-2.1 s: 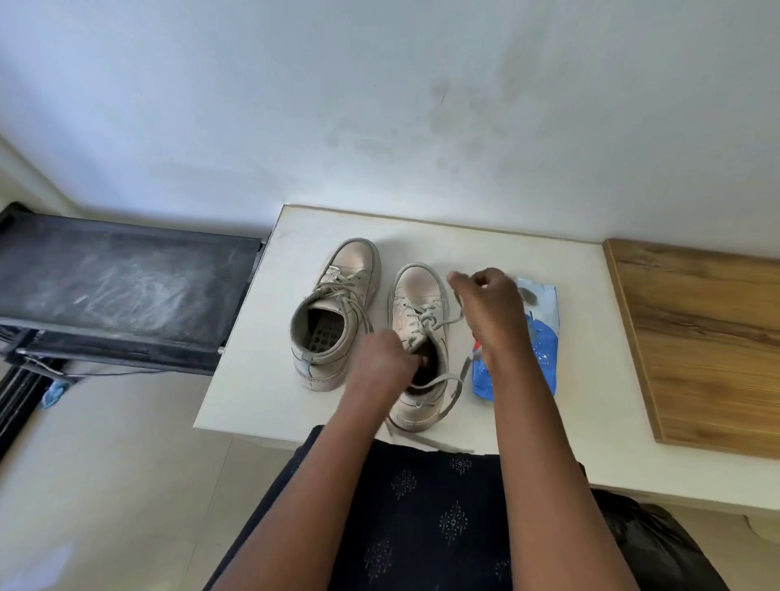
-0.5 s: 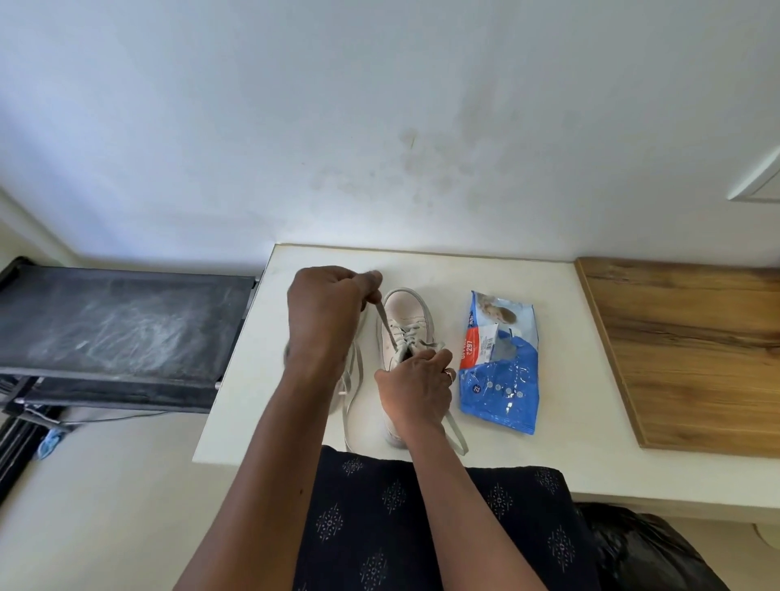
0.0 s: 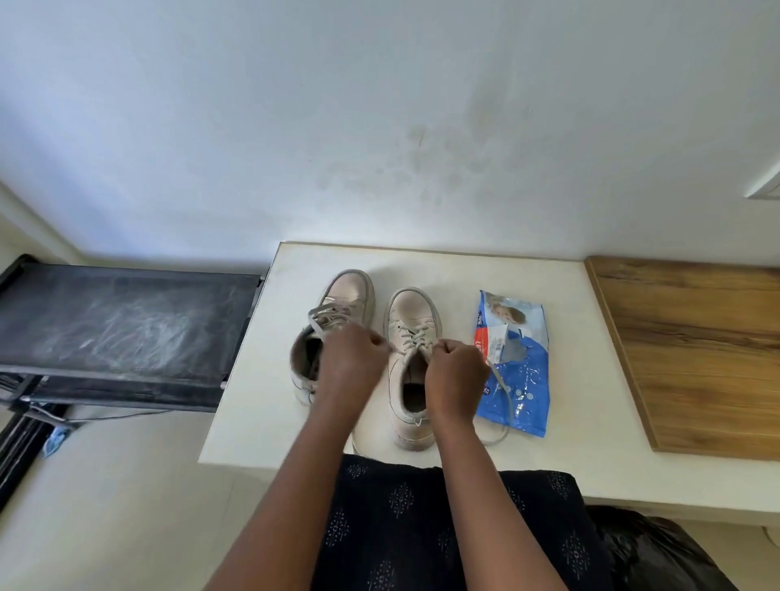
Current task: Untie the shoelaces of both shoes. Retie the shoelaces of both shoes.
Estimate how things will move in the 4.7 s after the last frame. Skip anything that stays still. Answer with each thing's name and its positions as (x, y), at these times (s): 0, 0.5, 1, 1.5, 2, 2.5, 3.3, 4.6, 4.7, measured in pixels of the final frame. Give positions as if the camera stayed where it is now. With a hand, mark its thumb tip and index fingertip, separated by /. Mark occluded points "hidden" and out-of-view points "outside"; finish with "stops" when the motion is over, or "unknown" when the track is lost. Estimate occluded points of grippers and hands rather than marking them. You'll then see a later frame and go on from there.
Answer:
beige lace-up sneaker: (412, 363) (414, 363) (413, 365) (414, 376) (413, 392) (411, 399) (407, 404) (411, 394) (410, 394)
left hand: (385, 339)/(384, 349) (400, 345)/(407, 346) (389, 335)/(399, 334) (394, 262)/(406, 261) (446, 158)/(456, 156) (460, 107)/(465, 88) (463, 154)/(484, 158) (448, 163)/(406, 142) (441, 190)/(416, 155)
right hand: (444, 340)/(438, 344) (434, 340)/(425, 338) (433, 330)/(434, 323) (467, 265)/(470, 252) (448, 126)/(457, 140) (476, 91)/(482, 96) (462, 94)/(495, 94) (463, 167)/(451, 168) (462, 179)/(444, 190)

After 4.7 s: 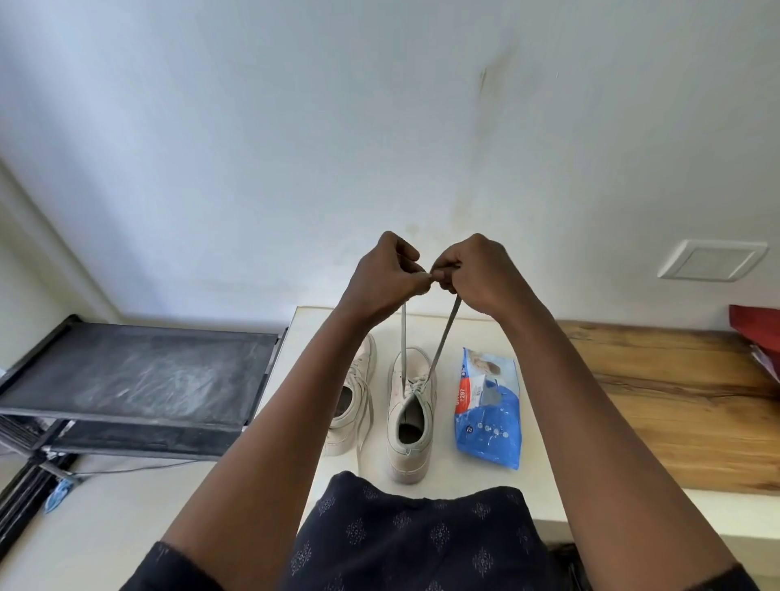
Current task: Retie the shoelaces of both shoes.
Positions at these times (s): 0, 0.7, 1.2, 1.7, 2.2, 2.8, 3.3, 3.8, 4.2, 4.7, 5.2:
blue wet-wipes packet: (487, 407) (487, 407) (487, 407) (487, 407) (487, 407) (487, 407) (487, 407) (487, 407) (487, 407) (487, 407) (478, 390)
left hand: (429, 279)/(414, 259) (422, 264)/(432, 262) (390, 278)/(401, 293) (342, 361)/(325, 372) (331, 399)/(323, 404) (413, 392)/(411, 380) (389, 394)/(394, 399) (401, 389)/(397, 392) (399, 396)/(399, 407) (387, 365)/(403, 377) (403, 388)/(413, 360)
right hand: (442, 272)/(431, 278) (447, 273)/(445, 279) (476, 290)/(469, 294) (481, 367)/(497, 375) (491, 384)/(499, 388) (424, 389)/(419, 389) (440, 390)/(427, 386) (419, 385)/(423, 394) (427, 390)/(425, 393) (438, 377)/(445, 394) (436, 372)/(429, 362)

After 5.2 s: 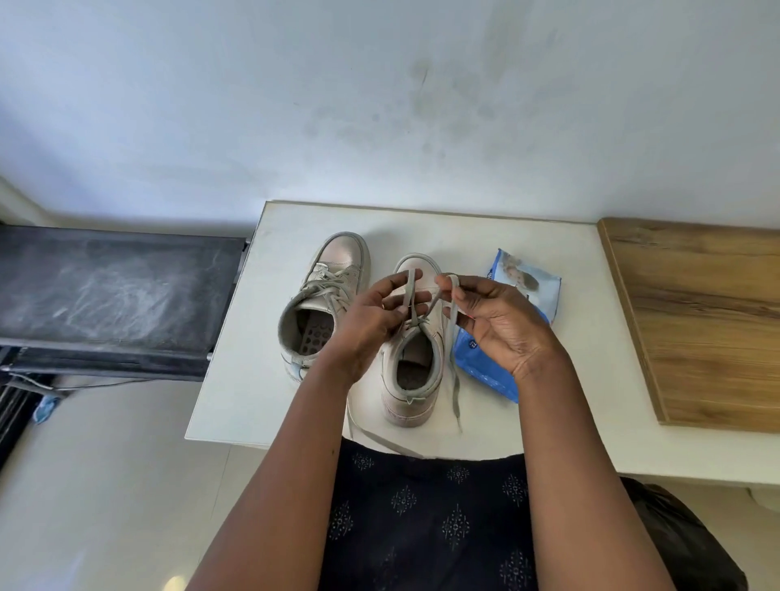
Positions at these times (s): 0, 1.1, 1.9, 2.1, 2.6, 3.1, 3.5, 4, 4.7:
left hand: (403, 314)/(419, 276) (417, 296)/(430, 301) (416, 288)/(425, 294) (418, 288)/(427, 289) (412, 291)/(418, 291) (417, 293)/(420, 296) (405, 310)/(397, 299) (421, 313)/(417, 267) (423, 309)/(397, 337)
right hand: (451, 296)/(442, 282) (407, 278)/(418, 264) (421, 290)/(424, 293) (443, 278)/(428, 284) (446, 274)/(441, 275) (412, 304)/(422, 289) (428, 291)/(417, 280) (440, 304)/(425, 303) (453, 308)/(435, 293)

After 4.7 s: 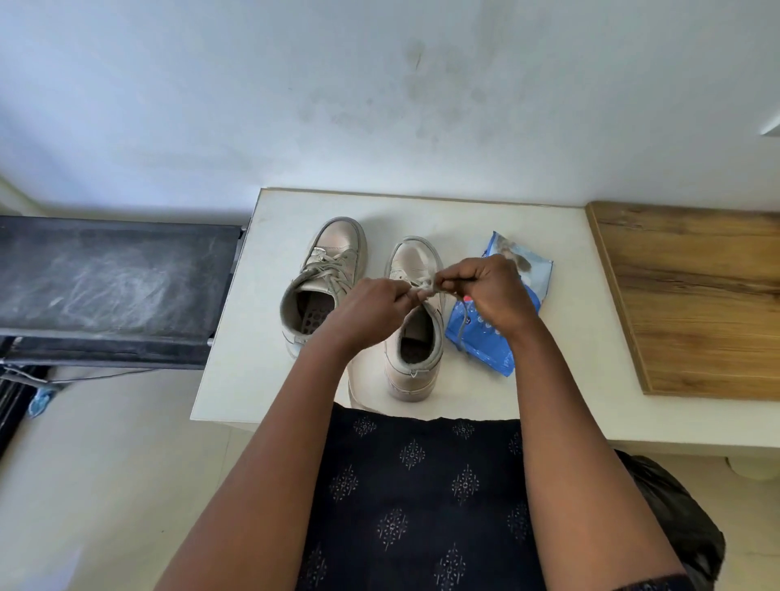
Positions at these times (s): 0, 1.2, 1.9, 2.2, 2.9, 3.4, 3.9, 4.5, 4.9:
beige lace-up sneaker: (414, 319) (415, 320) (423, 309) (433, 299) stops
beige lace-up sneaker: (322, 288) (322, 288) (322, 288) (324, 293) (346, 311) (344, 312) (351, 315) stops
left hand: (422, 287)/(397, 314) (395, 281)/(388, 290) (389, 259)/(382, 248) (312, 274)/(313, 263) (315, 292)/(326, 311) (292, 355)/(289, 361) (331, 295)/(331, 286) (339, 294)/(338, 287) (326, 284)/(340, 280)
right hand: (450, 287)/(432, 273) (463, 281)/(455, 260) (443, 260)/(439, 257) (322, 281)/(343, 279) (361, 298)/(380, 295) (361, 314)/(381, 298) (368, 283)/(350, 281) (364, 279)/(355, 274) (369, 292)/(353, 284)

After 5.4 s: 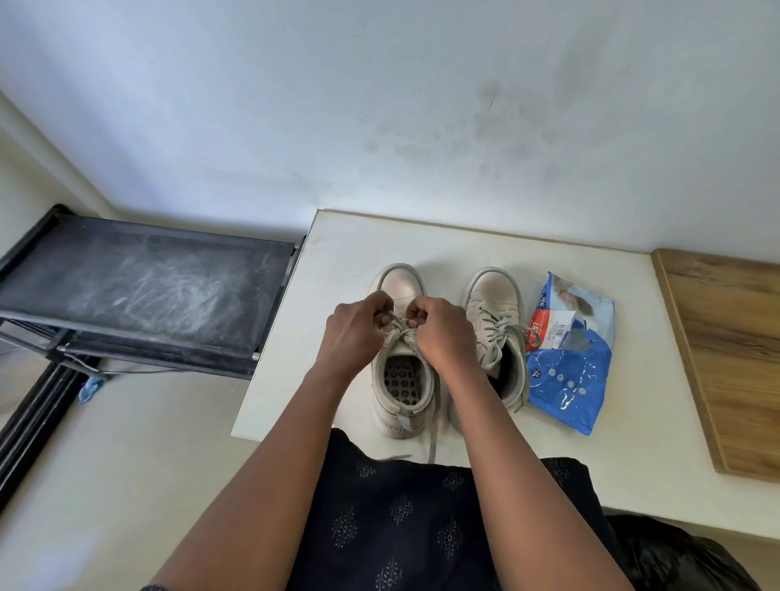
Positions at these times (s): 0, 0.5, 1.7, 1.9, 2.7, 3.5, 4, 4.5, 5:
left hand: (378, 312)/(388, 307) (379, 325)/(380, 324) (385, 331)/(386, 323) (368, 320)/(383, 319) (399, 358)/(384, 339) (370, 317)/(368, 319) (380, 374)/(369, 358) (379, 378)/(367, 347) (381, 333)/(380, 333)
right hand: (424, 320)/(405, 315) (429, 319)/(409, 310) (419, 331)/(408, 326) (413, 334)/(402, 329) (423, 323)/(408, 315) (419, 329)/(427, 341) (424, 331)/(429, 356) (426, 310)/(428, 322) (367, 364)/(426, 344)

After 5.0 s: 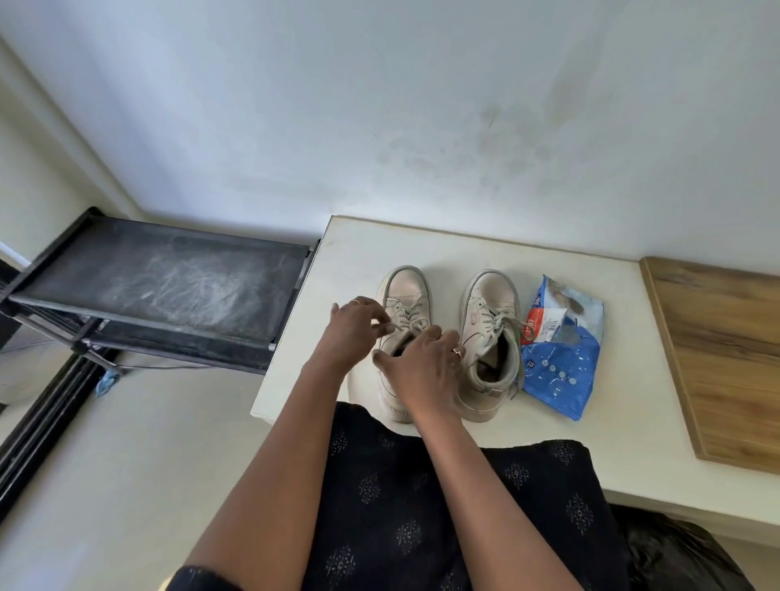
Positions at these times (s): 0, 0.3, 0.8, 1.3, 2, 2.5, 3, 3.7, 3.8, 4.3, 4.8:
beige lace-up sneaker: (403, 335) (406, 337) (408, 343) (408, 344) (406, 343) (405, 350) (404, 367) (400, 374) stops
left hand: (390, 323)/(389, 323) (363, 312)/(380, 317) (347, 299)/(344, 293) (405, 321)/(398, 321) (389, 307)/(394, 313) (367, 247)/(379, 233) (390, 130)/(397, 124) (429, 78)/(437, 59) (426, 77)/(438, 58) (429, 126)/(444, 146) (450, 124)/(460, 141)
right hand: (377, 349)/(431, 333) (384, 346)/(426, 337) (443, 318)/(448, 304) (419, 315)/(414, 331) (419, 311)/(422, 304) (447, 258)/(452, 245) (468, 85)/(464, 88) (457, 30)/(459, 33) (453, 33)/(455, 36) (434, 30)/(457, 42) (422, 99)/(451, 98)

